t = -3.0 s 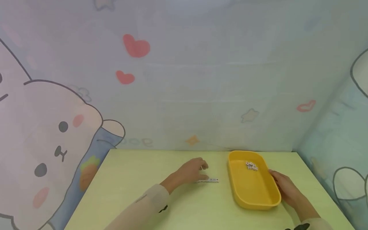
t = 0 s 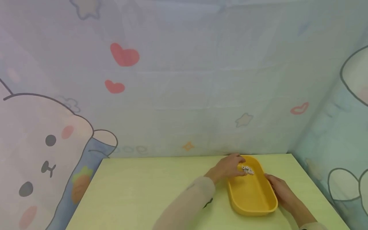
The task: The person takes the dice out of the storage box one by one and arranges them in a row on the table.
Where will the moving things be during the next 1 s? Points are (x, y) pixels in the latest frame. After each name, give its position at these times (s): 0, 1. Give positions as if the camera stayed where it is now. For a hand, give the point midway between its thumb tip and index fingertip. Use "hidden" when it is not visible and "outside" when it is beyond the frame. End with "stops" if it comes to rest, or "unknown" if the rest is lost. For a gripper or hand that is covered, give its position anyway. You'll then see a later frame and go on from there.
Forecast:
small white die: (250, 181) (245, 174)

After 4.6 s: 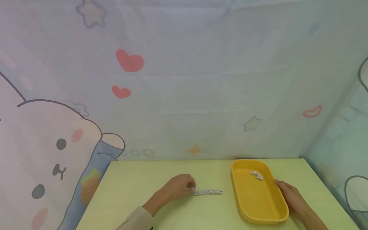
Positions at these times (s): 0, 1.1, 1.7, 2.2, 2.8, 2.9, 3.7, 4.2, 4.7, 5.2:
left hand: (193, 186) (192, 190) (201, 183) (222, 170) (242, 166) (244, 167) (253, 169) (247, 175) stops

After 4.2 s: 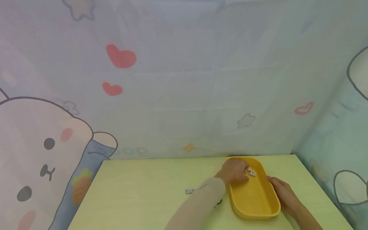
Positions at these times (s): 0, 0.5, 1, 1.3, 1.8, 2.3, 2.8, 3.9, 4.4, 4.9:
small white die: hidden (244, 176) (245, 176) (244, 176) (245, 167) (232, 168) (200, 170) (184, 191) stops
left hand: (242, 172) (240, 172) (240, 172) (241, 172) (242, 166) (230, 165) (199, 168) (182, 186) (183, 188) (195, 181)

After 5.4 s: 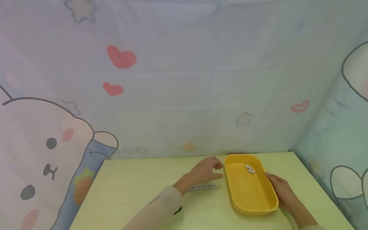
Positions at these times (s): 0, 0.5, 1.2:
left hand: (219, 169) (237, 164) (243, 161)

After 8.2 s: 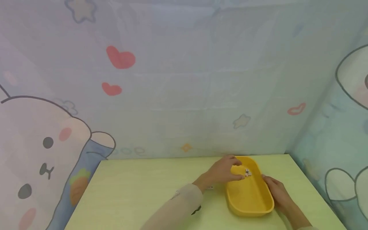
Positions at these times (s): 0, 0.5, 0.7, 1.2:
left hand: (237, 167) (246, 170) (246, 171) (244, 177)

